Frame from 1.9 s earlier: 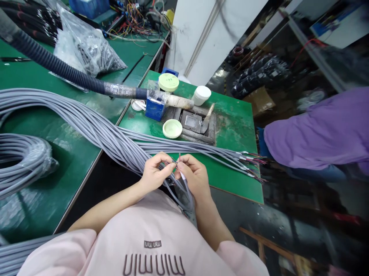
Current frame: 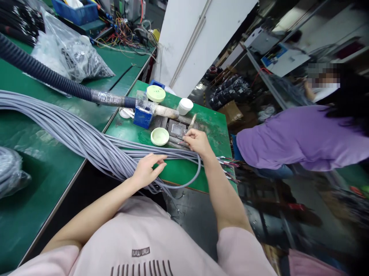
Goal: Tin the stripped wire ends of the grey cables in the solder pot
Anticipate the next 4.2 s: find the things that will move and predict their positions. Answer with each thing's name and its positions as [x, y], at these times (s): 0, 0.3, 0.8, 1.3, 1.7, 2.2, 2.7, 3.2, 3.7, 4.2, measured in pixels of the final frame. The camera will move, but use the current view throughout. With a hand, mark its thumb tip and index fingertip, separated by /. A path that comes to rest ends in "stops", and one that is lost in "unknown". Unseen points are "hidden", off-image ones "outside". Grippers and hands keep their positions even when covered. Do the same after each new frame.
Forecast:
grey cable with stripped wire ends: [197, 173] [192, 166] [190, 163] [212, 194] hidden hidden hidden hidden hidden hidden
grey cable with stripped wire ends: hidden hidden hidden hidden hidden [204, 190] [176, 205] [178, 204] [178, 205] [176, 207]
left hand: [165, 163]/[168, 158] [165, 165]/[168, 162] [166, 165]/[169, 164] [166, 163]/[169, 161] [172, 157]/[170, 154] [169, 184]/[168, 181] [173, 174]/[168, 178] [165, 157]/[162, 157] [162, 153]/[159, 156] [163, 155]/[157, 156]
right hand: [181, 137]/[185, 139] [182, 132]/[184, 133] [179, 133]/[181, 133] [214, 159]/[218, 163] [196, 199]/[190, 197] [213, 171]/[204, 163] [171, 185]/[166, 188] [171, 177]/[166, 182] [170, 175]/[164, 181] [166, 176]/[162, 180]

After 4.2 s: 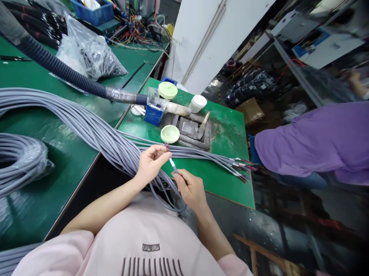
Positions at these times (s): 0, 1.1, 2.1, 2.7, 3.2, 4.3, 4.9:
grey cable with stripped wire ends: [184, 205] [199, 178] [210, 169] [207, 163] [207, 167] [209, 162] [209, 164]
left hand: [173, 152]/[167, 153] [160, 154]/[161, 152] [161, 158]/[162, 158] stops
right hand: [175, 174]/[171, 178] [179, 135]/[182, 142] [192, 125]/[192, 131] [195, 127]/[194, 131] [184, 126]/[186, 132] [196, 127]/[196, 131] [194, 126]/[194, 131]

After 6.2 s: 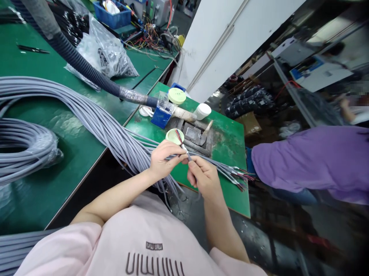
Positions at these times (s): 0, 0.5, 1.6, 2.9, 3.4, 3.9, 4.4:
grey cable with stripped wire ends: [199, 193] [180, 186] [201, 184] [221, 152] [222, 143] [219, 142] [222, 174]
left hand: [187, 157]/[183, 150] [179, 156]/[186, 157] [175, 152]/[180, 153] [167, 157]/[169, 156] [167, 157]/[170, 154] [167, 157]/[171, 153] [178, 158]/[181, 153]
right hand: [189, 161]/[182, 164] [187, 158]/[186, 169] [184, 160]/[178, 153] [199, 123]/[194, 125] [210, 123]/[206, 125] [208, 123]/[204, 125] [210, 155]/[204, 150]

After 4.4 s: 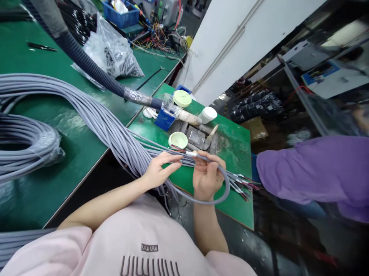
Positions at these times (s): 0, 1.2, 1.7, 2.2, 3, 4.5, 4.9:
grey cable with stripped wire ends: [227, 184] [184, 214] [185, 213] [191, 212] hidden hidden hidden
left hand: [180, 163]/[183, 158] [179, 163]/[185, 170] [180, 163]/[184, 174] [184, 165]/[187, 172] [184, 166]/[182, 165] [199, 169]/[197, 168] [201, 169]/[195, 170]
right hand: [214, 162]/[209, 156] [175, 194]/[171, 191] [175, 193]/[171, 190] [183, 194]/[181, 188] [189, 190]/[182, 182] [201, 195]/[188, 193] [201, 194]/[188, 193]

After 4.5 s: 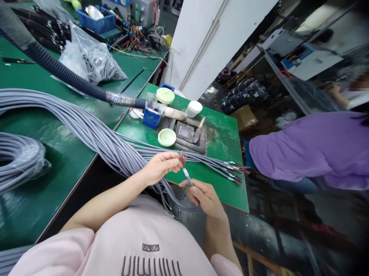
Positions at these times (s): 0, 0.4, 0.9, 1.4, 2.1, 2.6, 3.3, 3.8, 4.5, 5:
grey cable with stripped wire ends: [191, 186] [191, 185] [194, 176] [182, 190] [183, 176] [191, 173] [196, 170] [197, 170] [187, 173] [197, 170]
left hand: [181, 161]/[182, 161] [183, 160]/[180, 163] [187, 164]/[181, 165] [176, 155]/[172, 157] [163, 163]/[165, 163] stops
right hand: [190, 186]/[178, 186] [189, 186]/[179, 187] [182, 170]/[183, 157] [178, 156]/[175, 158] [168, 134]/[171, 140] [178, 129]/[181, 136] [191, 128]/[191, 132] [191, 128]/[191, 133] [169, 134]/[170, 137] [190, 128]/[190, 132]

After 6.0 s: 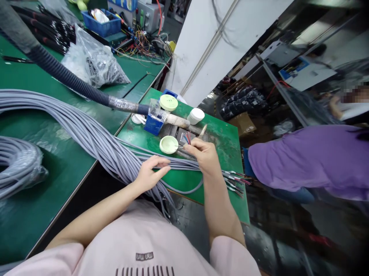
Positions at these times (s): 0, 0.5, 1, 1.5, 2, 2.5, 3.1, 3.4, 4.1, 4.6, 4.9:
grey cable with stripped wire ends: [195, 189] [186, 193] [186, 194] [187, 195] [189, 196] [223, 171] [206, 165] [204, 164] [208, 163] [217, 148] [214, 146]
left hand: [170, 167]/[170, 163] [162, 151]/[163, 154] [174, 163]/[178, 160] [180, 171]/[179, 170] [164, 156]/[168, 158] [162, 167]/[165, 165] [162, 172]/[164, 171] [162, 172]/[164, 171] [163, 172]/[164, 171] [162, 171]/[166, 166] [163, 171]/[166, 166]
right hand: [184, 145]/[191, 154] [168, 160]/[167, 165] [177, 160]/[175, 167] [176, 150]/[171, 159] [176, 170]/[171, 161] [202, 142]/[194, 140] [179, 135]/[175, 136] [176, 135]/[172, 137] [182, 134]/[177, 136] [204, 128]/[200, 129] [202, 128]/[199, 129]

